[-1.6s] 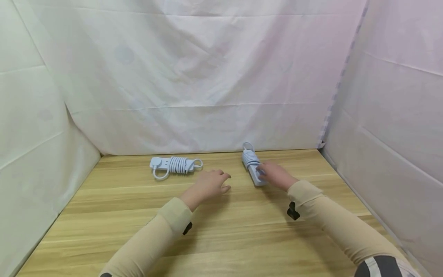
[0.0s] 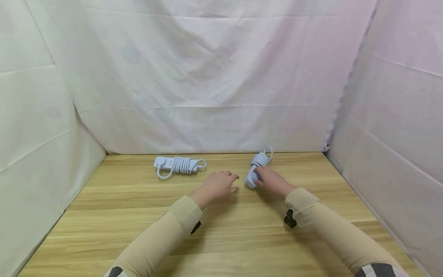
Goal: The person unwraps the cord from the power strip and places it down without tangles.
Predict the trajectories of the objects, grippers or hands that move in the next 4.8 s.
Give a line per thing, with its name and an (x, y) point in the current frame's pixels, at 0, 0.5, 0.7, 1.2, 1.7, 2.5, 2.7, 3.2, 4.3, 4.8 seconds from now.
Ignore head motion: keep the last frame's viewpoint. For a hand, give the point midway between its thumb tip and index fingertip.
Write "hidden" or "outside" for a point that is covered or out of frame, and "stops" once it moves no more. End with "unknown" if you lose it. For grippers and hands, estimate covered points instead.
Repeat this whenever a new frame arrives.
white power strip with coiled cord: (257, 168) (251, 171) (248, 172) (240, 177) (236, 178) (233, 179) (232, 178) (231, 173) stops
left hand: (239, 184) (238, 183) (237, 183) (233, 185) (231, 185) (231, 183) (230, 183) (229, 178) stops
right hand: (256, 178) (249, 179) (246, 180) (238, 184) (233, 185) (229, 185) (228, 182) (224, 180) (227, 181) (228, 181)

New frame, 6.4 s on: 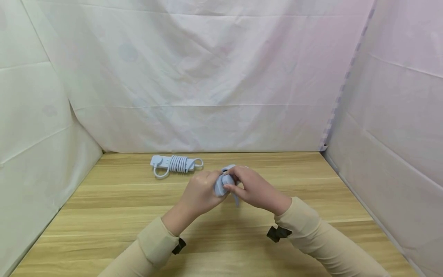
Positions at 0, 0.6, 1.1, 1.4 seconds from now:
white power strip with coiled cord: (226, 176) (225, 174) (219, 171) (214, 168)
left hand: (226, 183) (225, 180) (216, 176) (209, 172)
right hand: (225, 186) (228, 184) (233, 187) (237, 191)

